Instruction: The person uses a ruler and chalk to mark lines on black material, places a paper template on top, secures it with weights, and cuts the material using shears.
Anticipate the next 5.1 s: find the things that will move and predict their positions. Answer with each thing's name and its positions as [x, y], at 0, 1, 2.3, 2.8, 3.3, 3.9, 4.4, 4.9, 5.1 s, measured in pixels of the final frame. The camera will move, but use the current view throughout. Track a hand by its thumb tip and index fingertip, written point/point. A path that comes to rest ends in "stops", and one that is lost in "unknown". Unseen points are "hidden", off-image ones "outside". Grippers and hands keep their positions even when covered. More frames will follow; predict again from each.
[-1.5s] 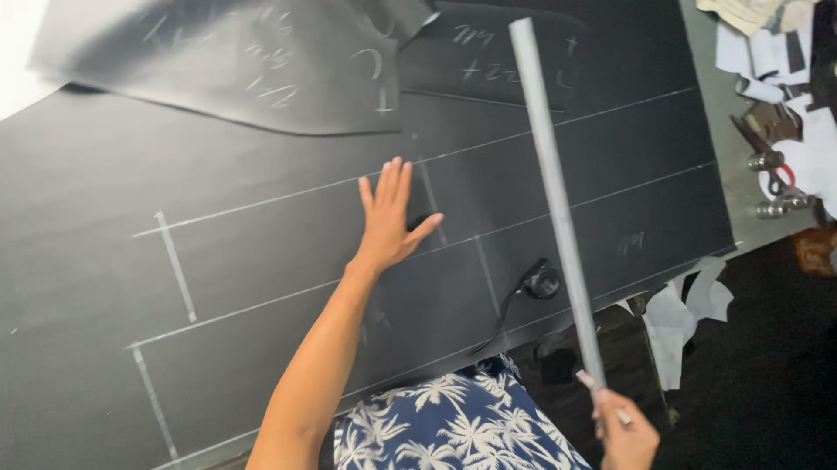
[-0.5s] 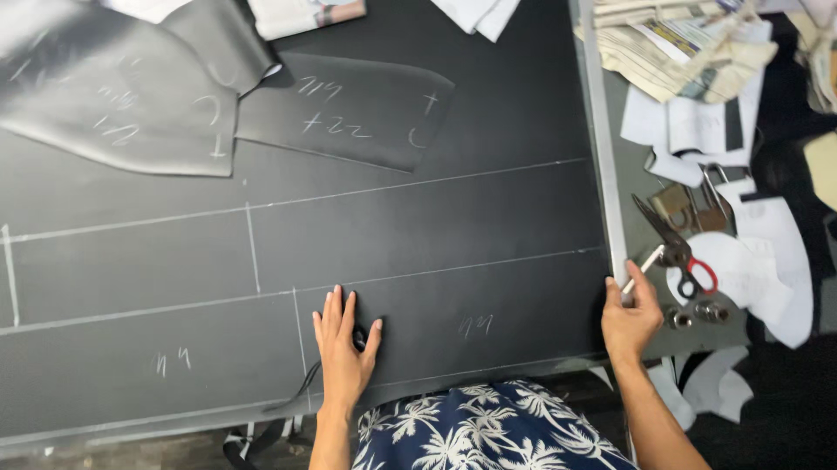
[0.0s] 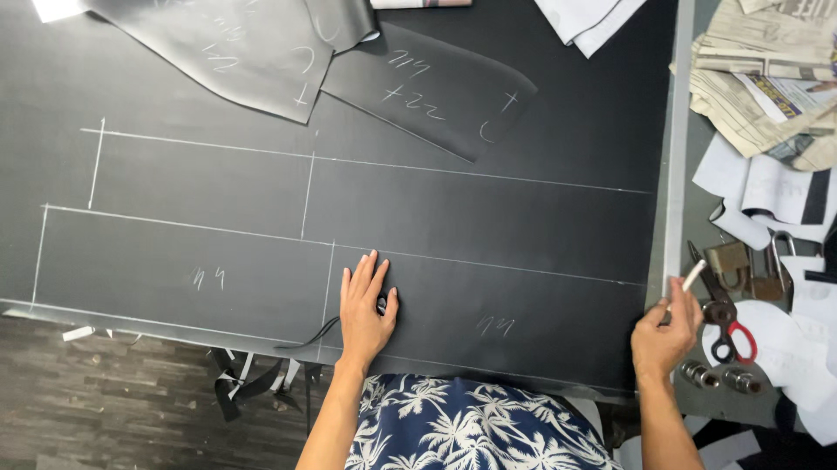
long metal ruler: [677, 170] [655, 105] stops
white chalk stick: [692, 275] [708, 209] [714, 203] stops
rectangular black leather piece with white backing: [785, 189] [785, 189] outside [664, 217] [480, 236] [444, 231] [407, 269] [433, 264] [433, 264]
large curved black leather piece with chalk writing: [222, 46] [222, 46] [222, 46] [222, 46] [222, 46] [222, 46] [222, 46] [222, 46] [208, 5]
left hand: [393, 289]/[385, 261] [397, 280]/[391, 252] [405, 292]/[400, 263] [402, 291]/[399, 264] [500, 307]/[457, 231] [278, 249]/[284, 235] [260, 335]/[233, 320] [274, 99]/[243, 71] [286, 74]/[227, 23]
right hand: [662, 301]/[673, 278] [720, 226]/[721, 220] outside unknown

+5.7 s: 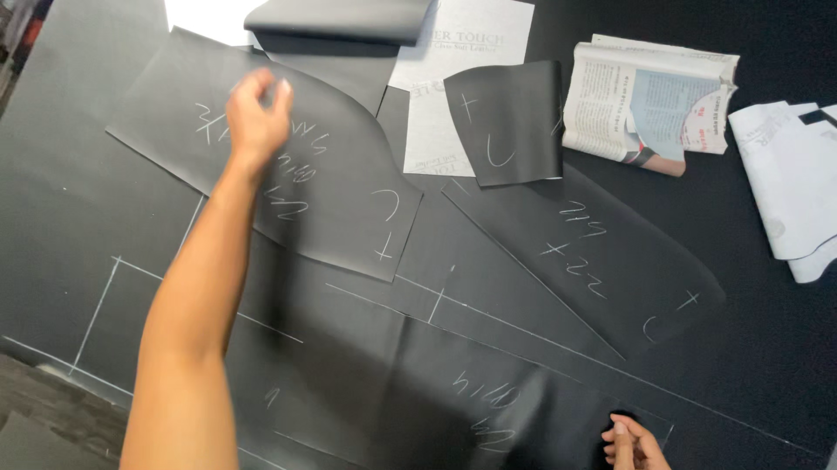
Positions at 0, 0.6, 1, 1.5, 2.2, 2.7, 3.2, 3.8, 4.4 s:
large curved pattern piece with white printed backing: [340, 76] [340, 76] [207, 77] [249, 195] [289, 170] [289, 151] stops
small tapered pattern piece, black with white backing: [507, 124] [507, 124] [507, 124] [507, 124] [507, 124] [507, 124] [510, 132] [658, 257] [679, 266]
long white template with one rounded end: [340, 17] [348, 16] [358, 15] stops
right hand: [622, 423]/[617, 420] [622, 409]/[618, 406] [631, 411]/[626, 404] [643, 428]/[635, 417] [673, 399]/[666, 389] [637, 356]/[684, 326] [654, 335]/[719, 306] [745, 322]/[760, 303] [729, 290]/[730, 290]

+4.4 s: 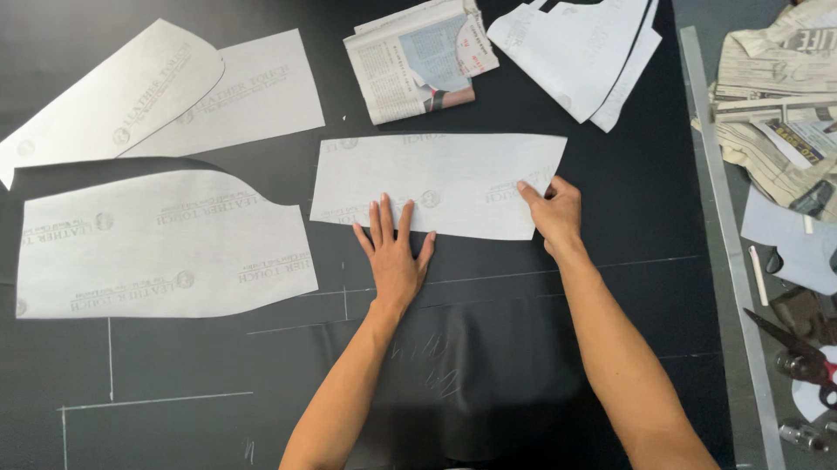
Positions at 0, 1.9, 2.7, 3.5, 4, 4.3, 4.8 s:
small tapered pattern piece, black with white backing: [438, 185] [396, 298] stops
long white template with one rounded end: [115, 97] hidden outside [373, 454] [370, 430] [374, 427] [365, 373]
right hand: [524, 185]/[530, 185] [512, 265]/[514, 251] [409, 399]/[394, 324] [573, 305]/[585, 269] unknown

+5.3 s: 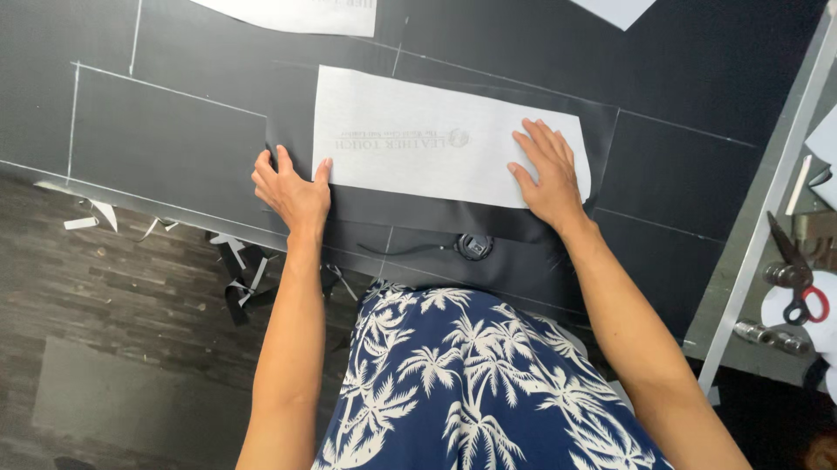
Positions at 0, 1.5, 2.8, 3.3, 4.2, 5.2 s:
black tape measure with strap: [475, 244] [351, 203] outside hidden hidden hidden
rectangular black leather piece with white backing: [438, 159] [616, 89] [531, 202] [469, 196] stops
long white template with one rounded end: [451, 138] [627, 112] [514, 216] [450, 215] [481, 209] [488, 216]
left hand: [329, 164]/[280, 148] [369, 223]/[347, 189] [413, 183]/[388, 146] [349, 193]/[307, 160] [373, 211]/[362, 167] [365, 219]/[343, 166]
right hand: [512, 169]/[515, 136] [824, 195]/outside [617, 254]/[643, 248] [556, 243]/[575, 242] [598, 238]/[615, 236] [603, 243]/[612, 239]

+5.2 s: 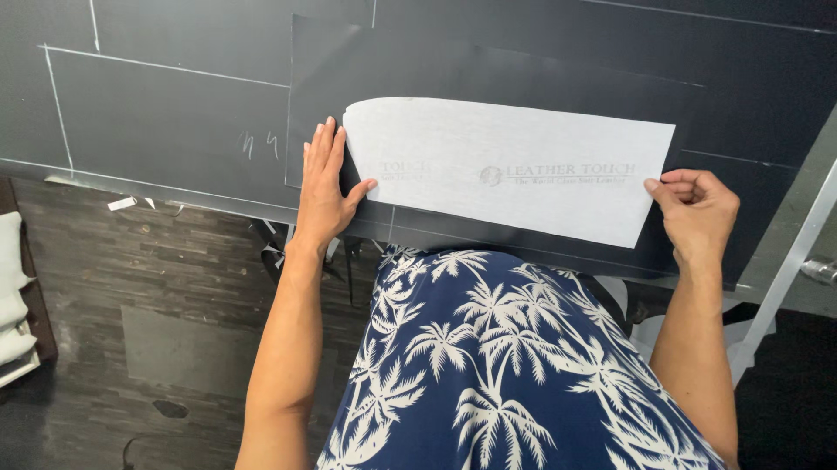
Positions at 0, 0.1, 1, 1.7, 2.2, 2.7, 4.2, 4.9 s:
long white template with one rounded end: [510, 167] [510, 169] [504, 165] [506, 158] [483, 151] [463, 154] [507, 133] [498, 130]
left hand: [374, 185]/[341, 128] [373, 186]/[340, 129] [373, 187]/[338, 128] [385, 195]/[340, 126] [355, 170]/[302, 110] [470, 176]/[462, 98] [371, 141]/[313, 115] [346, 150]/[294, 119]
right hand: [651, 184]/[664, 178] [651, 184]/[663, 179] [645, 180]/[657, 176] [646, 195]/[664, 192] [618, 191]/[638, 190] [591, 189]/[605, 182] [497, 124]/[483, 70] [500, 167]/[507, 119]

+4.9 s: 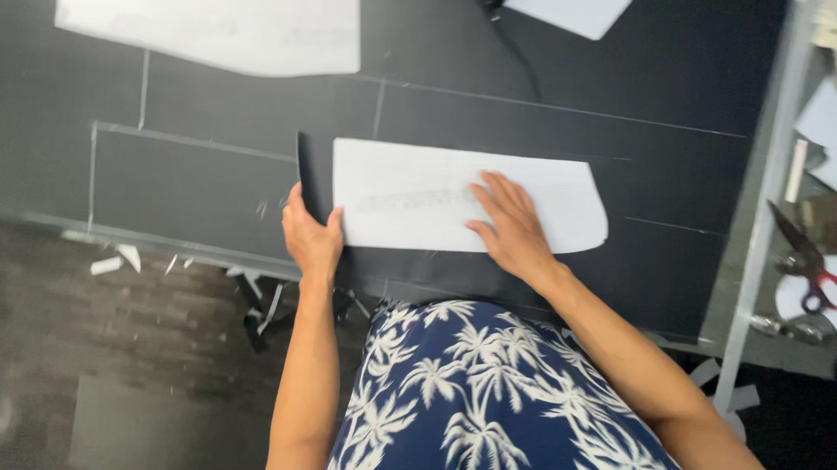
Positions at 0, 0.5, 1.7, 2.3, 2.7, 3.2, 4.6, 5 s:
rectangular black leather piece with white backing: [458, 219] [461, 216] [462, 215] [459, 218] [459, 218] [459, 218] [480, 231] [403, 219]
long white template with one rounded end: [468, 196] [455, 189] [437, 187] [441, 188] [439, 186] [432, 187] [490, 200] [533, 151]
left hand: [338, 210]/[296, 184] [323, 206]/[283, 182] [316, 205]/[292, 183] [319, 205]/[303, 184] [321, 206]/[303, 185] [310, 202]/[294, 182] [391, 217]/[399, 197] [357, 196]/[310, 159]
right hand: [471, 226]/[475, 187] [461, 230]/[465, 188] [444, 227]/[448, 184] [571, 218]/[584, 213] [566, 220]/[581, 216] [558, 228]/[573, 225] [480, 222]/[468, 169] [350, 168]/[349, 146]

